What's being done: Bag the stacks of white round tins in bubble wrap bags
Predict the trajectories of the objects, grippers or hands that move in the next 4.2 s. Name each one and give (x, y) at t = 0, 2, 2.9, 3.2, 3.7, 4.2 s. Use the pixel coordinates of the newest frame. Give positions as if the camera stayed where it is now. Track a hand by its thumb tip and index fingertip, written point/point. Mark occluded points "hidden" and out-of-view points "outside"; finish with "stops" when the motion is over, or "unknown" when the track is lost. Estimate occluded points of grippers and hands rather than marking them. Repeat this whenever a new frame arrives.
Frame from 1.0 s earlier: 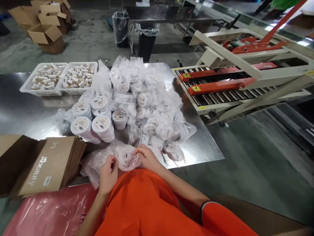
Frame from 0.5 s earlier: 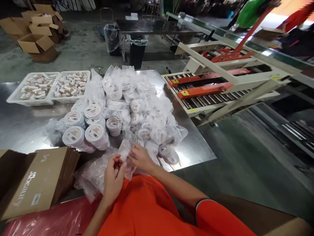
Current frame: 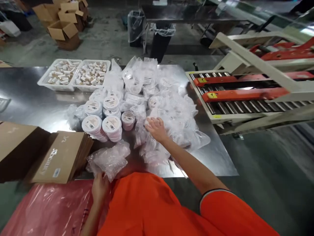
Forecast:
stack of white round tins: (128, 119) (134, 164) (138, 165) (137, 162) (136, 170) (126, 167)
bubble wrap bag: (110, 161) (122, 155) (123, 157) (124, 157) (130, 169) (119, 167)
left hand: (105, 175)/(106, 175) (128, 164)/(127, 164) (123, 166)/(123, 166) (129, 169)/(130, 169) (124, 161)/(125, 166) (122, 168)/(122, 174)
right hand: (151, 126)/(146, 123) (136, 163)/(133, 162) (136, 174)/(138, 154) (137, 170)/(138, 151) (141, 160)/(139, 160) (136, 161)/(135, 159)

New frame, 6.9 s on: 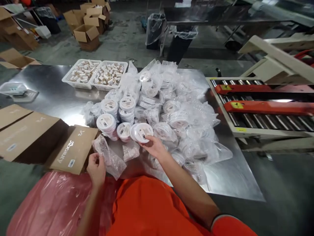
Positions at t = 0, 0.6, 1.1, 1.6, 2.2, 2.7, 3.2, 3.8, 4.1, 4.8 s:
stack of white round tins: (141, 133) (132, 163) (139, 169) (143, 167) (144, 157) (143, 164) (140, 165) (151, 169) (177, 153) (173, 152)
bubble wrap bag: hidden (125, 156) (128, 153) (132, 153) (132, 152) (139, 161) (139, 161) (150, 164) (179, 150) (173, 152)
bubble wrap bag: hidden hidden hidden hidden hidden hidden hidden (118, 163) (114, 159) (107, 158)
right hand: (144, 135)/(144, 132) (139, 166)/(135, 159) (141, 177)/(141, 159) (146, 173)/(145, 158) (144, 164)/(147, 155) (149, 157)/(147, 160) (153, 161)/(147, 164) (151, 170)/(149, 170) (187, 145)/(183, 144) (164, 152)/(165, 146)

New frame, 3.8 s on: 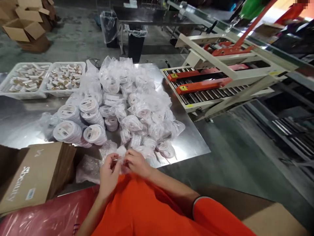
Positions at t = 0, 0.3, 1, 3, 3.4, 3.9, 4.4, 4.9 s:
stack of white round tins: (123, 161) (146, 139) (142, 139) stops
bubble wrap bag: (121, 157) (147, 136) (142, 139) stops
stack of white round tins: (94, 134) (94, 134) (94, 134) hidden (111, 143) (111, 169) (117, 170) (116, 163)
bubble wrap bag: (89, 168) (88, 167) (81, 168) (101, 162) (91, 171) (98, 159) (99, 155) (102, 159)
left hand: (119, 162)/(118, 158) (101, 167)/(101, 165) (83, 174)/(86, 176) (93, 154)/(91, 144) (78, 171)/(73, 163) (105, 165)/(102, 160) (98, 165)/(99, 160) (105, 170)/(107, 164)
right hand: (126, 162)/(124, 163) (152, 130)/(149, 130) (135, 142)/(135, 136) unknown

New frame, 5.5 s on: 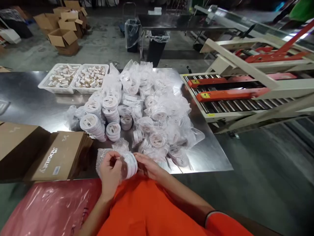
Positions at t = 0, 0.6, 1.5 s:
bubble wrap bag: (118, 161) (119, 164) (123, 156)
left hand: (120, 160)/(121, 158) (114, 157)/(109, 159) (120, 161)/(115, 159)
right hand: (134, 156)/(131, 159) (128, 158)/(129, 163) (128, 161)/(129, 157)

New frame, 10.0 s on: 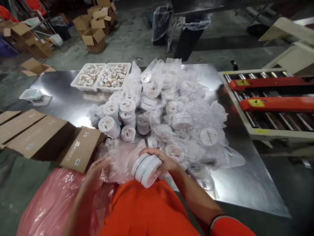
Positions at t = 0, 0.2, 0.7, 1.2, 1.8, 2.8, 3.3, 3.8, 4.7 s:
stack of white round tins: (147, 170) (151, 167) (139, 179) (148, 158) (148, 160) (150, 155) (144, 164) (151, 163) (187, 107)
bubble wrap bag: (120, 164) (123, 167) (121, 160) (128, 158) (135, 156) (139, 144) (140, 157) (151, 159) (187, 103)
left hand: (107, 159)/(112, 161) (113, 164)/(113, 164) (130, 164)/(127, 171) unknown
right hand: (159, 176)/(143, 157) (161, 170)/(145, 154) (152, 174)/(142, 167) (156, 160)/(151, 158) (153, 161)/(149, 155) (147, 162)/(150, 146) (152, 160)/(151, 161) (162, 151)/(161, 154) (194, 99)/(188, 106)

